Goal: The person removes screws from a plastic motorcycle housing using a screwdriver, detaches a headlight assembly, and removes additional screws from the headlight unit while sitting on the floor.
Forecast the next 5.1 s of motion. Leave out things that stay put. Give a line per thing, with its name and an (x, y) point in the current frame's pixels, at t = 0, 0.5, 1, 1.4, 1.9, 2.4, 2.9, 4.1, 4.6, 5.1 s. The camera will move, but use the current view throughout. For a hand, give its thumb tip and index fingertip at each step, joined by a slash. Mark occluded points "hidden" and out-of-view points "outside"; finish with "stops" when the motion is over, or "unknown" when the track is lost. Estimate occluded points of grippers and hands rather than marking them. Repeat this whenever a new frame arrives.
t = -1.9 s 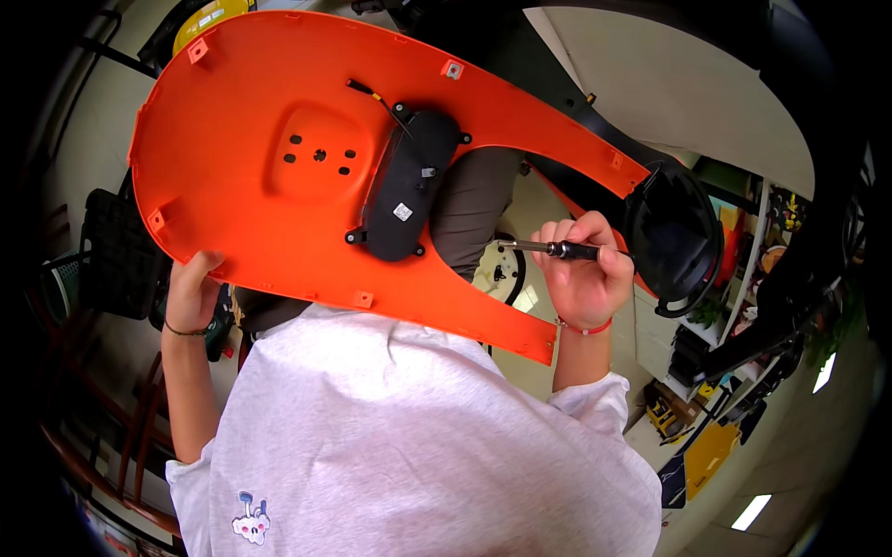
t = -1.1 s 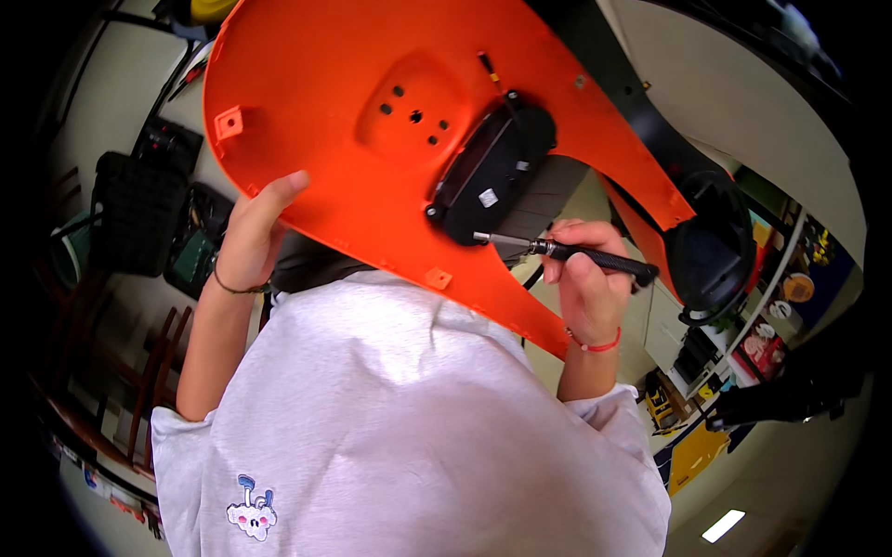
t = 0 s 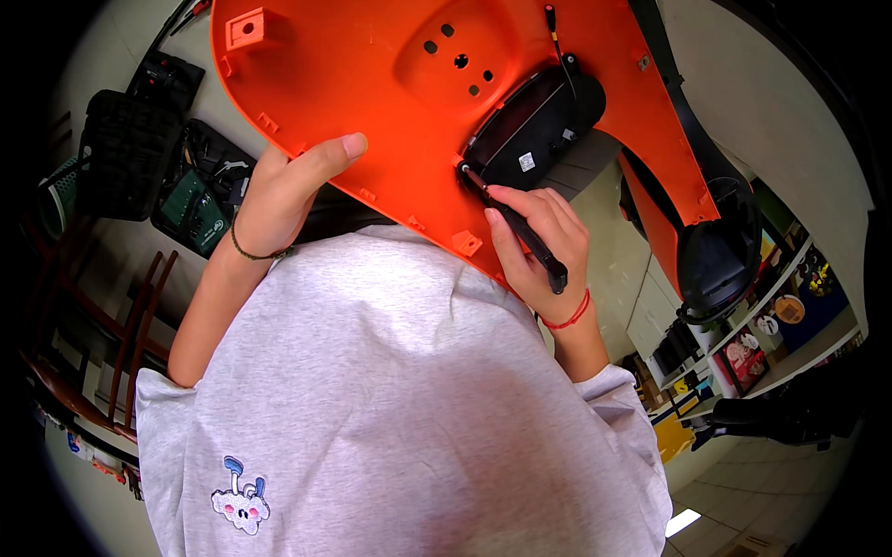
orange plastic housing with black headlight: (457, 91) (471, 90) (471, 90) (471, 90) (467, 70) (518, 55) (573, 157) (443, 62) (495, 111) (495, 111)
black L-shaped screwdriver handle: (527, 231) (593, 272) (576, 301) (643, 252) (538, 218) (537, 211) hidden (543, 194) (600, 263) (577, 267)
silver screwdriver bit: (474, 178) (470, 270) (472, 313) (236, 191) hidden hidden hidden hidden hidden hidden
dark gray screwdriver bit: hidden hidden hidden hidden (236, 55) (236, 55) (236, 55) (190, 36) (516, 284) (507, 311)
left hand: (350, 141)/(366, 100) (458, 308)/(436, 261) (470, 335)/(442, 312) (226, 185)/(256, 200) (245, 114)/(248, 116) (261, 79)/(264, 86) (258, 117)/(256, 121) (175, 54)/(182, 66) (462, 308)/(458, 289) (461, 319)/(466, 302)
right hand: (497, 217)/(501, 194) (565, 269)/(545, 257) (551, 285)/(534, 286) (647, 238)/(631, 233) (524, 210)/(509, 204) (531, 207)/(511, 210) (566, 248)/(550, 248) (539, 189)/(527, 179) (616, 258)/(583, 244) (576, 260)/(555, 250)

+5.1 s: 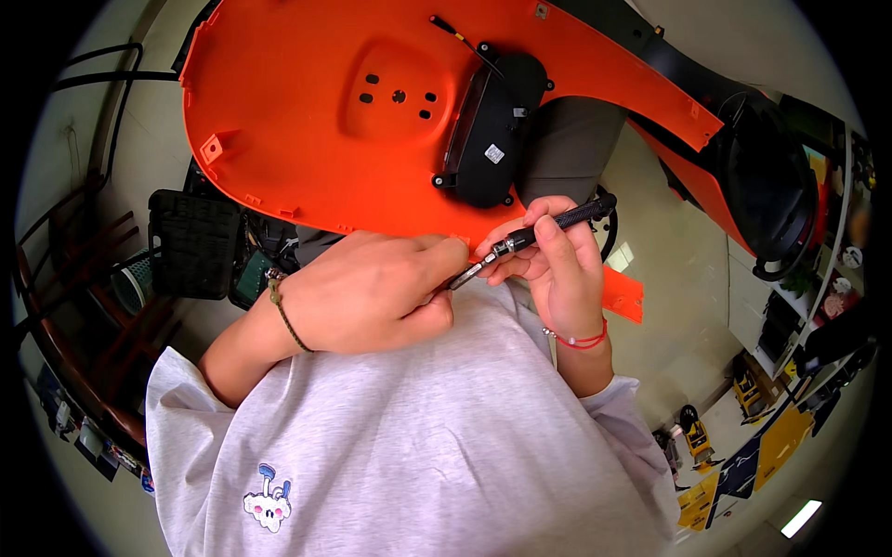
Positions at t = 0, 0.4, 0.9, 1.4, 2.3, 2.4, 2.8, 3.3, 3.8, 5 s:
black L-shaped screwdriver handle: (555, 223) (554, 214) (558, 215) (557, 227) (605, 229) (617, 214) (570, 193) (559, 191) (555, 196) (495, 230)
dark gray screwdriver bit: (467, 276) (476, 242) (476, 232) (477, 240) (511, 218) (523, 183) (480, 182) (474, 185) (475, 189) (441, 184)
left hand: (435, 299)/(437, 281) (458, 261)/(441, 263) (455, 257)/(435, 250) (465, 267)/(440, 259) (489, 235)/(483, 218) (452, 185)/(462, 165) (390, 167)/(418, 159) (395, 99)/(401, 90) (396, 127)/(416, 119) (390, 109)/(408, 101)
right hand: (548, 215)/(526, 213) (567, 204)/(533, 204) (566, 205)/(526, 201) (552, 223)/(525, 219) (557, 234)/(544, 208) (564, 206)/(558, 183) (519, 192)/(512, 175) (512, 192)/(505, 176) (513, 192)/(504, 177) (464, 216)/(466, 190)

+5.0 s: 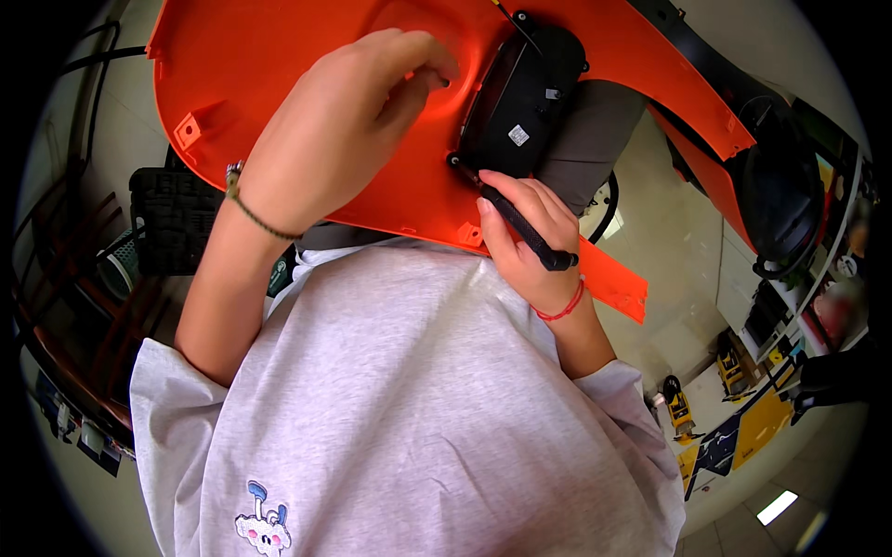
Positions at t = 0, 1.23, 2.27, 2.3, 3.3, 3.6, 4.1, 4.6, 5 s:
black L-shaped screwdriver handle: (521, 224) (508, 232) (499, 244) (501, 243) (485, 232) (484, 220) (502, 251) (499, 263) (495, 227)
silver screwdriver bit: (443, 81) (431, 104) stops
left hand: (412, 83)/(434, 75) (482, 260)/(504, 202) (520, 283)/(513, 235) (523, 292)/(525, 232) (483, 285)/(488, 254) (494, 260)/(484, 241) (468, 258)/(520, 225) (471, 249)/(518, 226) (487, 235)/(498, 206)
right hand: (486, 205)/(492, 178) (483, 203)/(482, 168) (469, 210)/(486, 193) (466, 208)/(486, 192) (471, 216)/(478, 190) (460, 214)/(479, 188) (485, 214)/(483, 190) (477, 220)/(474, 189) (478, 206)/(490, 188)

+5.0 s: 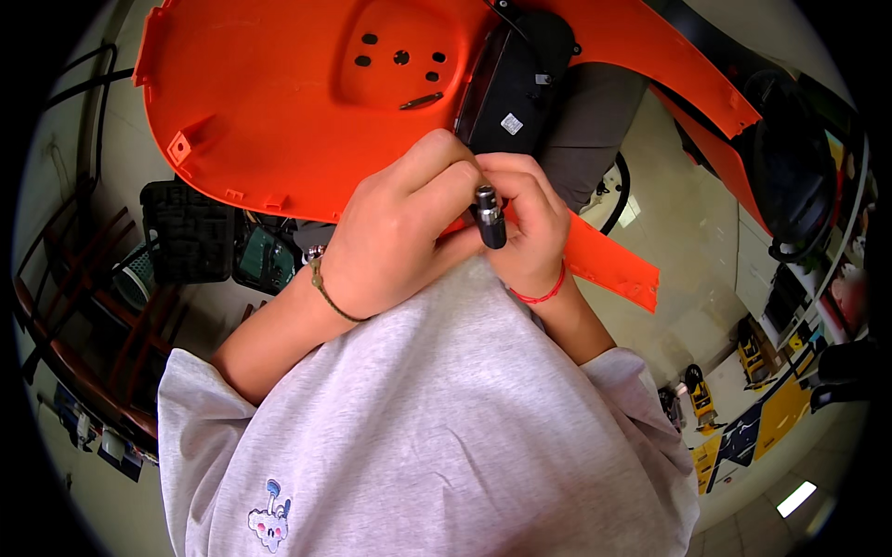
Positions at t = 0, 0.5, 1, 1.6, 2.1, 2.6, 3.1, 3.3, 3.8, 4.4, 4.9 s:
black L-shaped screwdriver handle: (489, 220) (489, 222) (487, 232) (506, 212) (511, 205) (534, 184) (542, 188) (595, 200) (577, 203) (575, 213) (567, 223)
dark gray screwdriver bit: hidden hidden hidden hidden hidden (464, 158) (485, 166) (513, 166) (534, 176) stops
small silver screw: hidden hidden hidden hidden hidden (451, 153) (455, 150) (456, 149) (459, 146) (467, 138) (486, 148)
left hand: (481, 228)/(489, 198) (474, 224)/(473, 193) (493, 230)/(486, 201) (482, 233)/(488, 203) (473, 224)/(487, 193) (391, 153)/(398, 133) (441, 154)/(458, 136) (445, 150)/(457, 131) (447, 123)/(459, 138) (462, 119)/(475, 135) (480, 145)/(484, 148)
right hand: (473, 199)/(482, 180) (471, 196)/(479, 167) (478, 196)/(480, 181) (478, 199)/(482, 173) (477, 194)/(481, 172) (485, 181)/(495, 156) (498, 184)/(513, 163) (550, 189)/(569, 172) (555, 196)/(567, 184) (553, 204)/(565, 192) (548, 212)/(559, 198)

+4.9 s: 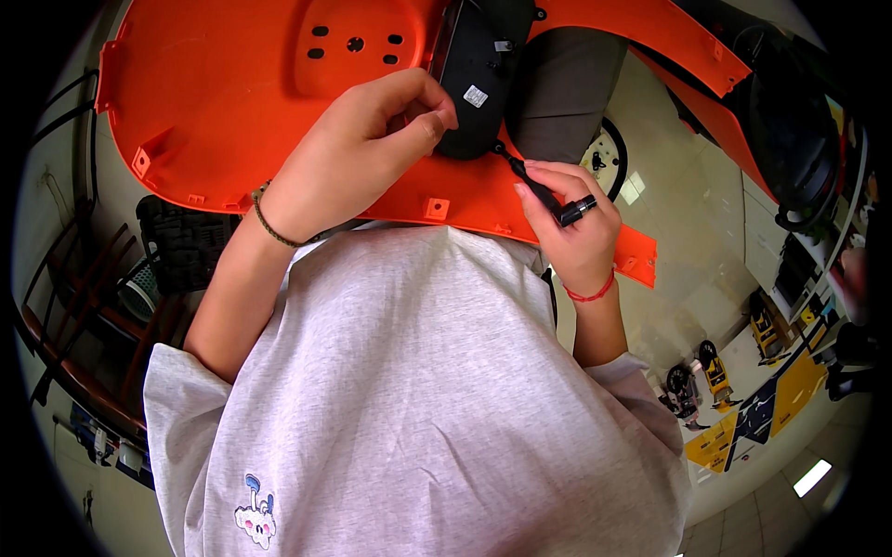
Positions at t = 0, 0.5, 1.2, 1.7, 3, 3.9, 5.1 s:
black L-shaped screwdriver handle: (548, 198) (553, 186) (529, 185) (521, 177) hidden hidden (523, 169)
small silver screw: (446, 125) (504, 132) hidden hidden hidden hidden hidden
left hand: (437, 122)/(445, 126) (492, 135)/(493, 132) (530, 243)/(549, 222) (525, 233)/(539, 208) (543, 214)/(519, 188) (549, 175)/(541, 164) (528, 206)/(531, 179)
right hand: (527, 188)/(536, 171) (520, 177)/(543, 162) (515, 192)/(530, 168) (515, 196)/(519, 167) (513, 183)/(513, 149) (507, 184)/(517, 156) (499, 170)/(502, 152)

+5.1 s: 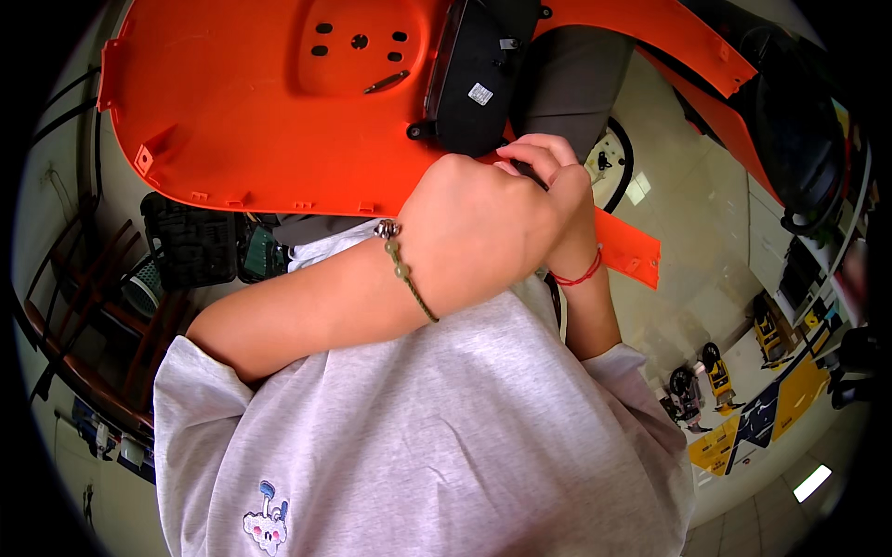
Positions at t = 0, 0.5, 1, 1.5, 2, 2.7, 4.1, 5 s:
black L-shaped screwdriver handle: (527, 170) (542, 189) (557, 209) (541, 225) hidden hidden (561, 201) (569, 206)
left hand: (532, 208)/(535, 180) (544, 211)/(539, 183) (557, 195)/(562, 191) (534, 247)/(541, 215) (553, 195)/(560, 175) (547, 199)/(529, 177) (542, 200)/(563, 184) (550, 209)/(556, 184)
right hand: (503, 171)/(506, 153) (510, 189)/(504, 152) (518, 201)/(525, 157) (521, 191)/(513, 166) (517, 179)/(519, 152) (521, 183)/(520, 155) (533, 184)/(545, 163) (541, 200)/(554, 172)

